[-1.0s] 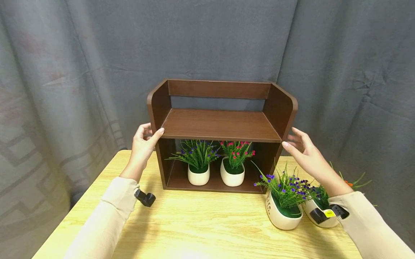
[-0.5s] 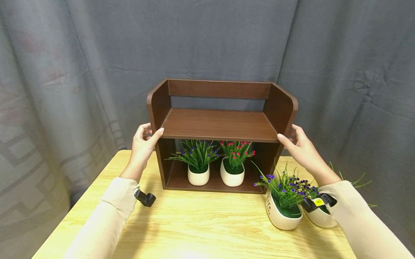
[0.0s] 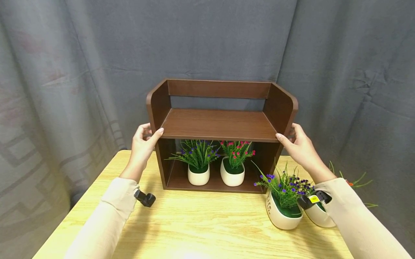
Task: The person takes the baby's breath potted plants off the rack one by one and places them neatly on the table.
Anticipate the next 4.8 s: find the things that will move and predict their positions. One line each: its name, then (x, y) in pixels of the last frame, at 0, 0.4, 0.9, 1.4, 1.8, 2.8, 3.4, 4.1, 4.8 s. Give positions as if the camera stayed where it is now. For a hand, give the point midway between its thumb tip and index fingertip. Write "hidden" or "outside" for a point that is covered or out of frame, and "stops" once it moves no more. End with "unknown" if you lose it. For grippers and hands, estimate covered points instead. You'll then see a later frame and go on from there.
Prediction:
left hand: (158, 127) (158, 128) (157, 132) (156, 136) (175, 145) (212, 171) (226, 175) (231, 169) (237, 167)

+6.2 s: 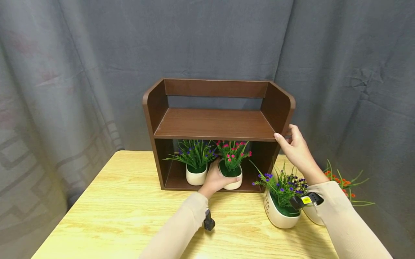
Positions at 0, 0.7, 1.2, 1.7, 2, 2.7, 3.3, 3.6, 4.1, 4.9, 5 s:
white pot with pink flowers: (231, 169) (232, 175) (232, 181) (236, 190) (237, 193) (239, 196) stops
left hand: (233, 168) (234, 177) (232, 184) (237, 194) (238, 197) (240, 200) (236, 195) (230, 192) (215, 185) (192, 172) (191, 171)

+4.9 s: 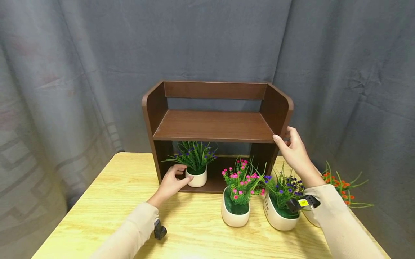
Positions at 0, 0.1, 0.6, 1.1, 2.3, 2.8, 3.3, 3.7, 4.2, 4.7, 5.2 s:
white pot with purple flowers: (195, 167) (195, 167) (195, 168) (195, 167) (195, 169) (195, 171) (194, 178) (192, 184) (188, 189) (185, 196) (183, 196)
left hand: (191, 174) (190, 173) (194, 171) (202, 166) (202, 167) (199, 171) (201, 182) (199, 190) (195, 194) (192, 201) (191, 204)

